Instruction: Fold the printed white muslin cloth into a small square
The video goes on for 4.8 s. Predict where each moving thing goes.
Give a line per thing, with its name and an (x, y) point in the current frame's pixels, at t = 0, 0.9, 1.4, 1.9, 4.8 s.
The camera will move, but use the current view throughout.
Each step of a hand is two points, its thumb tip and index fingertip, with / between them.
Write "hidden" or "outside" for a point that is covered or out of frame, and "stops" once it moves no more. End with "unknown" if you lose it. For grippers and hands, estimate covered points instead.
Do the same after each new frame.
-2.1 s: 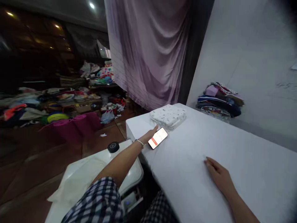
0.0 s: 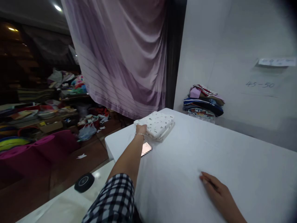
printed white muslin cloth: hidden (259, 216) outside outside outside
right hand: (203, 181)/(201, 174) outside outside outside unknown

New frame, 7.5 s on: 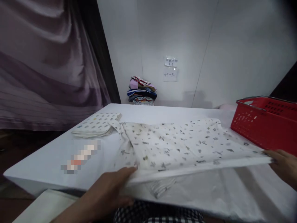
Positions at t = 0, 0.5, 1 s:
printed white muslin cloth: (179, 149) (175, 148) (162, 112)
left hand: (126, 186)/(131, 169) (116, 152)/(115, 153) (154, 94)/(153, 91)

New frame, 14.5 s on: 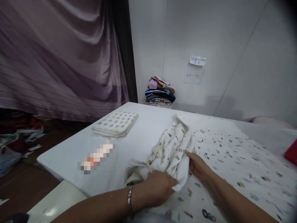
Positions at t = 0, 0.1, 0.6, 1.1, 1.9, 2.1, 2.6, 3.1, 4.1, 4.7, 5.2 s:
printed white muslin cloth: (207, 158) (205, 157) (215, 163) (214, 158) (209, 153) (208, 152) (211, 150) (221, 183) (219, 187) (214, 187) (197, 174)
left hand: (173, 192)/(174, 192) (168, 182)/(168, 188) (189, 155)/(185, 152) (144, 135)/(142, 139) (164, 127)/(163, 128) (161, 129)/(161, 129) (161, 122)/(162, 124) (177, 153)/(178, 156) (179, 158)/(182, 155) (139, 154)/(142, 155) (93, 167)/(96, 165)
right hand: (184, 150)/(180, 150) (188, 151)/(186, 150) (193, 153)/(189, 149) (201, 148)/(198, 148) (205, 162)/(196, 147) (203, 163)/(194, 144) (209, 160)/(199, 144) (193, 164)/(187, 158) (206, 149)/(205, 144) (242, 115)/(251, 109) (212, 77)/(220, 73)

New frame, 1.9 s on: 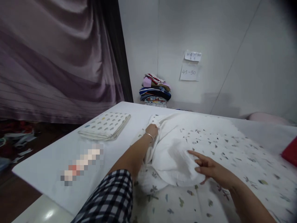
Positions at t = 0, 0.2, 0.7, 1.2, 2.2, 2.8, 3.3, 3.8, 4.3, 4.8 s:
printed white muslin cloth: (204, 155) (204, 154) (205, 155) (213, 199) (211, 205) (206, 205) (185, 192) (161, 177) (157, 173) (152, 167)
left hand: (158, 129)/(157, 130) (155, 131)/(154, 131) (153, 124)/(154, 126) (166, 161)/(167, 165) (168, 167)/(172, 163) (125, 162)/(129, 162) (70, 181)/(74, 178) (69, 197)/(62, 200) (96, 186)/(98, 179) (72, 193)/(74, 187)
right hand: (198, 169)/(190, 151) (195, 171)/(187, 148) (201, 168)/(192, 148) (183, 175)/(177, 167) (197, 158)/(195, 153) (238, 118)/(248, 111) (202, 72)/(211, 67) (151, 62)/(155, 57) (148, 66)/(149, 59) (148, 69)/(149, 65)

